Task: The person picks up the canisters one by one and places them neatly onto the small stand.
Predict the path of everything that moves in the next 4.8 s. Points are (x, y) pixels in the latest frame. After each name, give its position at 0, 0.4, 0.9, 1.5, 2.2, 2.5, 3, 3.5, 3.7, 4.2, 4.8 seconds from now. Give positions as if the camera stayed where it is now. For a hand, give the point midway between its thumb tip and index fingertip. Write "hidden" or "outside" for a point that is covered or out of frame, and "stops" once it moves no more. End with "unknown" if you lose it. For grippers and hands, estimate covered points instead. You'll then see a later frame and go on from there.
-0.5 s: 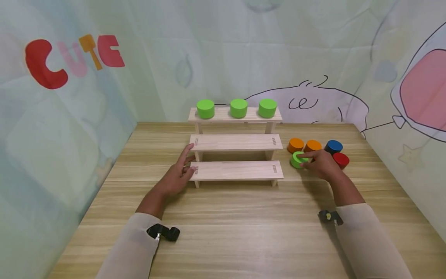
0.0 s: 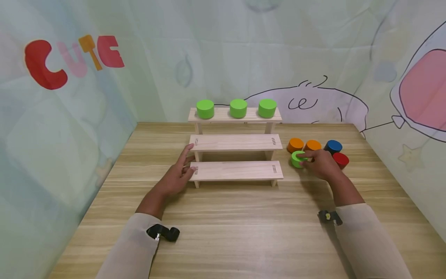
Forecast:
green round canister: (299, 159) (299, 157) (302, 146) (298, 134) (280, 129) (274, 130) (252, 130) (229, 132) (222, 134) (207, 136) (206, 137)
right hand: (288, 159) (288, 156) (291, 146) (289, 132) (270, 128) (265, 129) (242, 131) (219, 132) (212, 134) (197, 137) (196, 139)

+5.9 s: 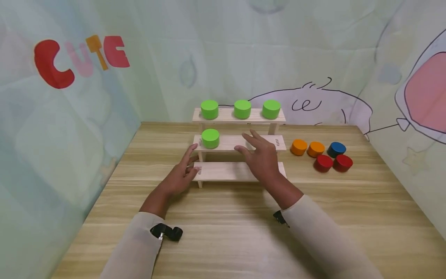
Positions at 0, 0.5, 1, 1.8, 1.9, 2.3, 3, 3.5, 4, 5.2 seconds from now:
red round canister: (323, 163) (323, 163) (323, 163) (323, 163) (323, 163) (323, 163) (323, 162) (323, 162) (324, 160) (318, 135)
right hand: (230, 140) (260, 135) (286, 135) (308, 139) (309, 140) (312, 146) (310, 159) (311, 161) (309, 158) (302, 132)

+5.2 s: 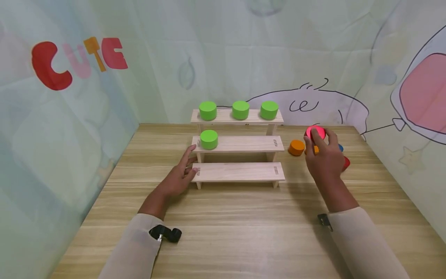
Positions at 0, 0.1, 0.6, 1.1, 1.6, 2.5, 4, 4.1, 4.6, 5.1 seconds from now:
red round canister: (315, 135) (313, 132) (291, 128) (262, 131) (243, 136) (239, 138) stops
right hand: (300, 132) (298, 130) (276, 126) (247, 129) (229, 134) (225, 137) (282, 135) (286, 137) (306, 136) (322, 141)

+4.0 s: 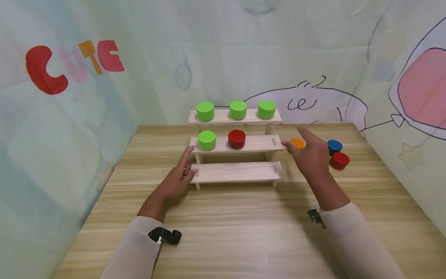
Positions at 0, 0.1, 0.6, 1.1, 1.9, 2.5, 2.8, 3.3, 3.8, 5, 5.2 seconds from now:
red round canister: (339, 160) (339, 160) hidden hidden (338, 160) (339, 160) (339, 160) (338, 158) (340, 144) (308, 135) (300, 133)
right hand: (280, 135) (284, 136) (305, 135) (321, 139) (327, 154) (325, 158) (327, 159) (324, 157) (326, 143) (296, 132) (286, 130)

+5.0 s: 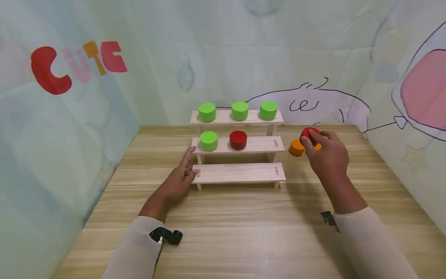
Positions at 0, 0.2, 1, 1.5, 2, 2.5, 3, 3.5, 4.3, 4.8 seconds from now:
red round canister: (310, 136) (301, 134) (272, 137) (269, 138) stops
right hand: (297, 133) (288, 131) (260, 134) (256, 137) (258, 136) (268, 127) (289, 116) (288, 127) (285, 142) (285, 146)

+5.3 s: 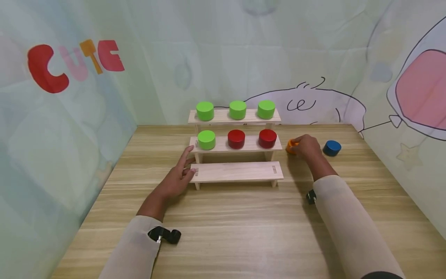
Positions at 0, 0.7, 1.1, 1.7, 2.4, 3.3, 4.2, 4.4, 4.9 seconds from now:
orange round canister: (293, 146) (294, 142) (295, 136) (291, 132) (262, 134) (209, 162) (206, 168) stops
right hand: (283, 146) (281, 139) (281, 133) (277, 128) (249, 133) (199, 161) (196, 167) (196, 167) (201, 167)

